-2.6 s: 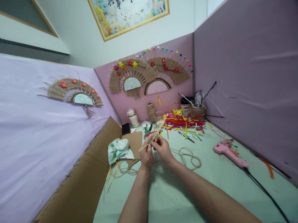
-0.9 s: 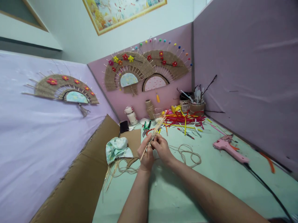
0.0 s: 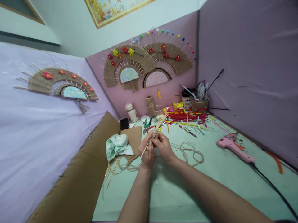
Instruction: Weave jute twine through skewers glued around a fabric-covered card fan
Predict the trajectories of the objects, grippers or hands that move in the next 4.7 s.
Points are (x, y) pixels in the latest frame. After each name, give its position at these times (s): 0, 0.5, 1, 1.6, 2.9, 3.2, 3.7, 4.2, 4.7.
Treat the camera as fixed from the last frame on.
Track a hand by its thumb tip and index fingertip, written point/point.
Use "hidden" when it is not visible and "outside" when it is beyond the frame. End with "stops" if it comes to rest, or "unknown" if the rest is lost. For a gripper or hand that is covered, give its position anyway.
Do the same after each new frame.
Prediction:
fabric-covered card fan with skewers: (154, 134) (154, 134) (154, 134) (152, 135) (153, 134) (153, 133) (150, 135) (144, 133) (140, 134)
left hand: (151, 141)/(152, 132) (150, 142)/(152, 133) (150, 142)/(151, 133) (150, 141)/(148, 131) (151, 141)/(152, 133) (152, 141)/(151, 132) (149, 139)/(148, 132) (141, 134)/(140, 133) (139, 134)/(138, 135)
right hand: (153, 139)/(158, 142) (153, 139)/(158, 142) (152, 139)/(157, 143) (152, 138)/(156, 143) (153, 137)/(155, 142) (153, 137)/(155, 142) (152, 138)/(154, 143) (150, 138)/(154, 140) (146, 146)/(147, 144)

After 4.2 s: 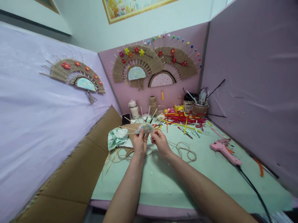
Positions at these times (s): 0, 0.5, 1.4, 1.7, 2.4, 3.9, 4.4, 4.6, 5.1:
fabric-covered card fan with skewers: (145, 128) (142, 128) (144, 129) (144, 128) (147, 131) (153, 135) (151, 132) (152, 132) (155, 135)
pink hot glue gun: (224, 151) (224, 151) (224, 151) (224, 151) (234, 135) (167, 156) (174, 155) (180, 153) (179, 151)
loose length of jute twine: (180, 149) (178, 150) (170, 154) (170, 154) (170, 154) (170, 154) (161, 158) (162, 158) (160, 159)
left hand: (143, 128)/(141, 128) (141, 129)/(139, 129) (143, 130)/(139, 129) (144, 130)/(140, 128) (151, 132)/(148, 128) (158, 136)/(153, 131) (148, 134)/(149, 130) (146, 134)/(149, 130) (155, 138)/(155, 133)
right hand: (151, 133)/(153, 135) (146, 140)/(147, 138) (217, 145)/(224, 140) (224, 157)/(232, 153) (226, 139)/(225, 137) (158, 164)/(162, 160) (165, 164)/(164, 157) (171, 161)/(170, 151) (174, 159)/(168, 154)

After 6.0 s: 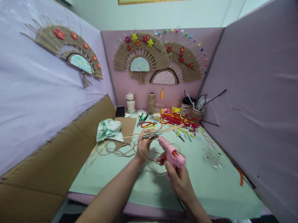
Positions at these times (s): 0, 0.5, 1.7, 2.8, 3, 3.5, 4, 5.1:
right hand: (165, 161)/(159, 156) (165, 160)/(160, 155) (165, 159)/(161, 157) (163, 159)/(161, 157) (162, 159)/(161, 157) (163, 159)/(162, 158) (167, 160)/(165, 153) (167, 160)/(165, 154)

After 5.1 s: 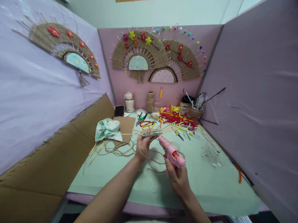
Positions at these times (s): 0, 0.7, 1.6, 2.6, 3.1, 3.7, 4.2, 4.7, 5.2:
pink hot glue gun: (171, 153) (173, 152) (175, 150) (175, 149) (175, 148) (187, 145) (201, 151) (209, 157) (209, 157)
loose length of jute twine: (154, 159) (154, 159) (155, 158) (156, 159) (156, 159) (160, 155) (164, 155) (161, 159) (164, 153)
left hand: (150, 136)/(151, 131) (150, 135)/(151, 132) (150, 135)/(150, 132) (148, 134)/(148, 130) (147, 134)/(146, 130) (145, 133)/(144, 128) (154, 140)/(147, 127) (157, 144)/(153, 130) (151, 132)/(151, 130)
right hand: (166, 159)/(164, 153) (167, 158)/(165, 150) (169, 156)/(167, 147) (170, 154)/(166, 146) (170, 153)/(166, 143) (184, 149)/(185, 151) (188, 147)/(193, 144) (162, 136)/(162, 139) (171, 128)/(170, 130)

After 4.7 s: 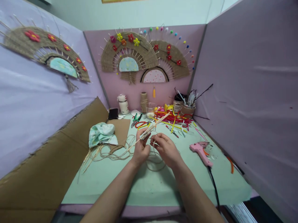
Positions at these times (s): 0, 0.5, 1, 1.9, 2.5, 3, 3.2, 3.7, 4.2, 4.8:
fabric-covered card fan with skewers: (147, 132) (147, 132) (146, 132) (145, 132) (145, 131) (145, 132) (145, 132) (146, 131) (138, 128) (139, 127)
loose length of jute twine: (156, 159) (158, 153) (158, 153) (158, 153) (158, 154) (158, 154) (158, 154) (158, 155) stops
left hand: (151, 144)/(147, 131) (144, 133)/(145, 130) (141, 132)/(143, 130) (141, 131)/(141, 129) (140, 131)/(141, 130) (140, 131)/(141, 130) (140, 131)/(141, 130) (140, 131)/(141, 130) (135, 129)/(134, 128) (138, 129)/(135, 127)
right hand: (155, 136)/(156, 139) (163, 127)/(164, 129) (163, 128)/(163, 130) (162, 129)/(162, 131) (159, 129)/(159, 133) (157, 130)/(158, 135) (157, 130)/(157, 135) (156, 131)/(156, 135) (154, 133)/(154, 138) (151, 139)/(151, 140)

